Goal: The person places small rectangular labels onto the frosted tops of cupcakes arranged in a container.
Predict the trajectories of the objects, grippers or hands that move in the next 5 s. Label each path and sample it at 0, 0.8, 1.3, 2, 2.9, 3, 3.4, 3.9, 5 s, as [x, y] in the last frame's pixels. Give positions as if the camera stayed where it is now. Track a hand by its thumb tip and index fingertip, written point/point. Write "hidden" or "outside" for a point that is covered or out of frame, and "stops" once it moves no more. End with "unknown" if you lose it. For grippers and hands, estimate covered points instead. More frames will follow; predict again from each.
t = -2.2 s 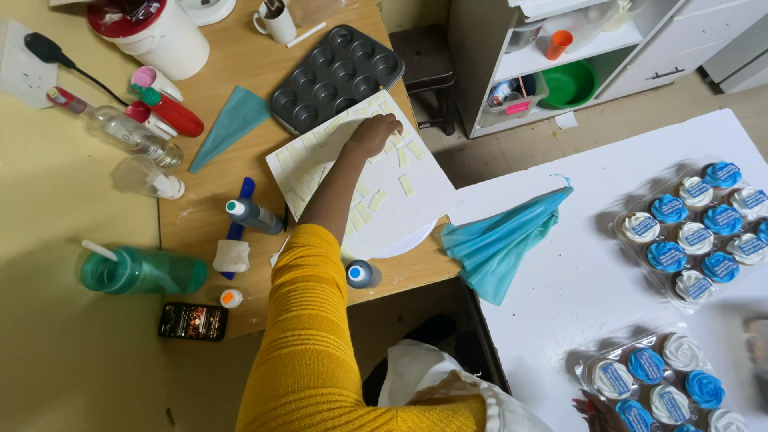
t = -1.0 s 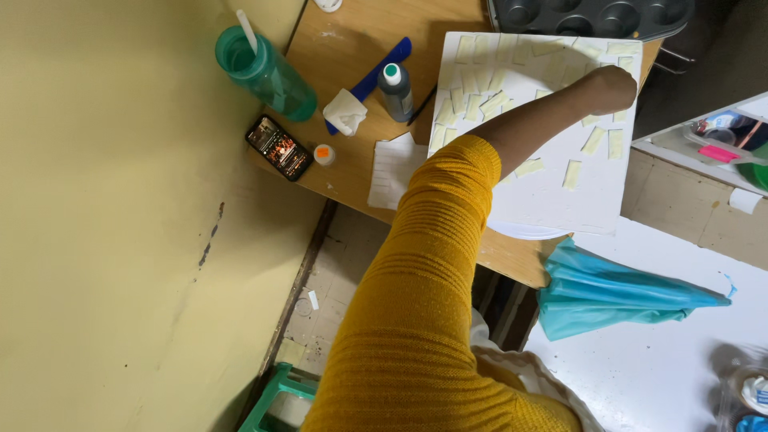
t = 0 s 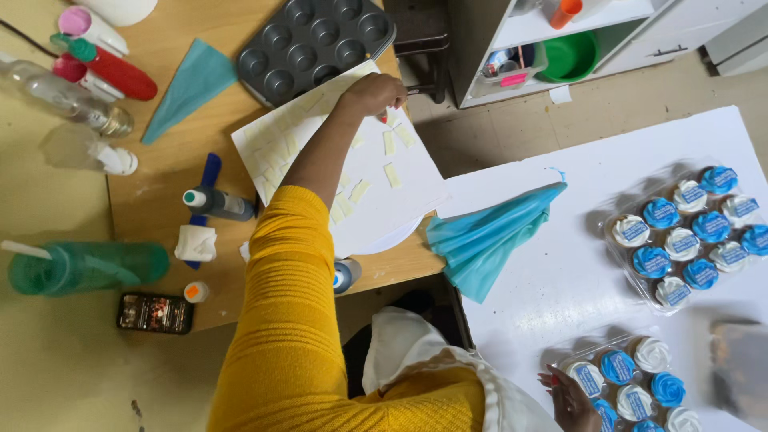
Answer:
small blue printed label: hidden hidden hidden hidden [561, 378] [564, 375] [572, 374] [574, 380] outside
small blue printed label: hidden [560, 228] outside outside [542, 383] [543, 383] [543, 382] [541, 373] hidden
left hand: [377, 113]/[392, 107] [581, 227]/[598, 219] outside outside [549, 384]/[569, 371] [562, 383]/[565, 366] [566, 381]/[563, 365] [564, 383]/[565, 369] outside
right hand: [558, 388]/[552, 368] [586, 383]/[588, 367] outside outside outside outside outside outside outside

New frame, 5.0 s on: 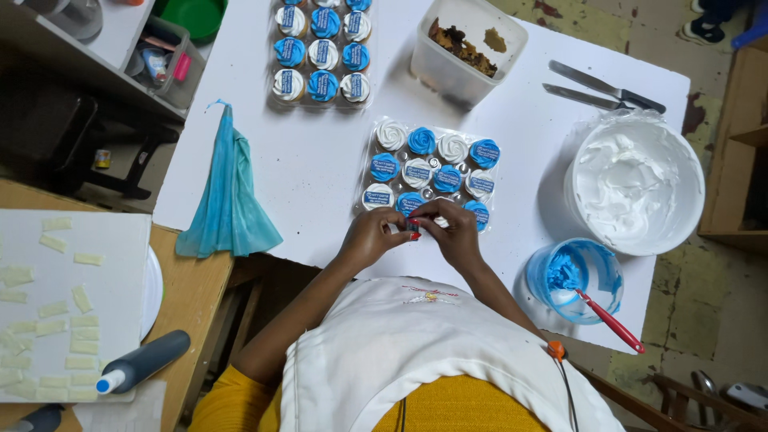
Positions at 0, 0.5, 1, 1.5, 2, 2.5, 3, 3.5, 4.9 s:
small blue printed label: [412, 224] [406, 208] [446, 159] [447, 145] [448, 147] [464, 151] stops
small blue printed label: hidden [388, 209] [359, 232] [326, 237] [338, 218] [405, 191] [474, 170] [514, 214] [495, 239]
left hand: [412, 235]/[408, 228] [395, 213]/[393, 211] [362, 210]/[361, 202] [324, 232]/[327, 215] [340, 231]/[343, 209] [399, 201]/[404, 173] [453, 171]/[467, 149] [488, 228]/[504, 196] [466, 246]/[467, 219]
right hand: [413, 220]/[415, 212] [413, 219]/[411, 202] [455, 169]/[456, 156] [461, 153]/[460, 142] [467, 149]/[469, 138] outside outside [531, 238]/[553, 208] [509, 259]/[530, 234]

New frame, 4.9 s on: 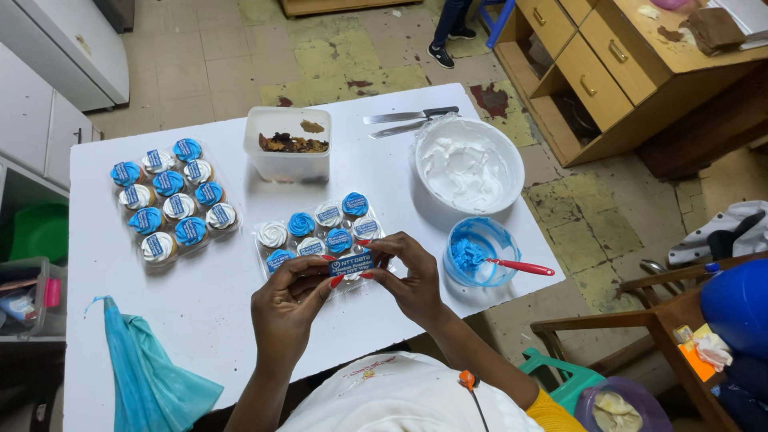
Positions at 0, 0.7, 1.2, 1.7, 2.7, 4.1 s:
small blue printed label: [350, 264] [406, 183] [410, 245] [393, 248] [649, 65] [336, 299]
left hand: [335, 283]/[324, 263] [295, 295]/[227, 170] [264, 304]/[267, 254] [291, 333]/[265, 240] [191, 315]/[207, 291] [338, 312]/[331, 287]
right hand: [367, 272]/[369, 245] [415, 195]/[420, 175] [397, 266]/[404, 234] [401, 257]/[396, 240] [628, 94]/[642, 60] [338, 306]/[335, 288]

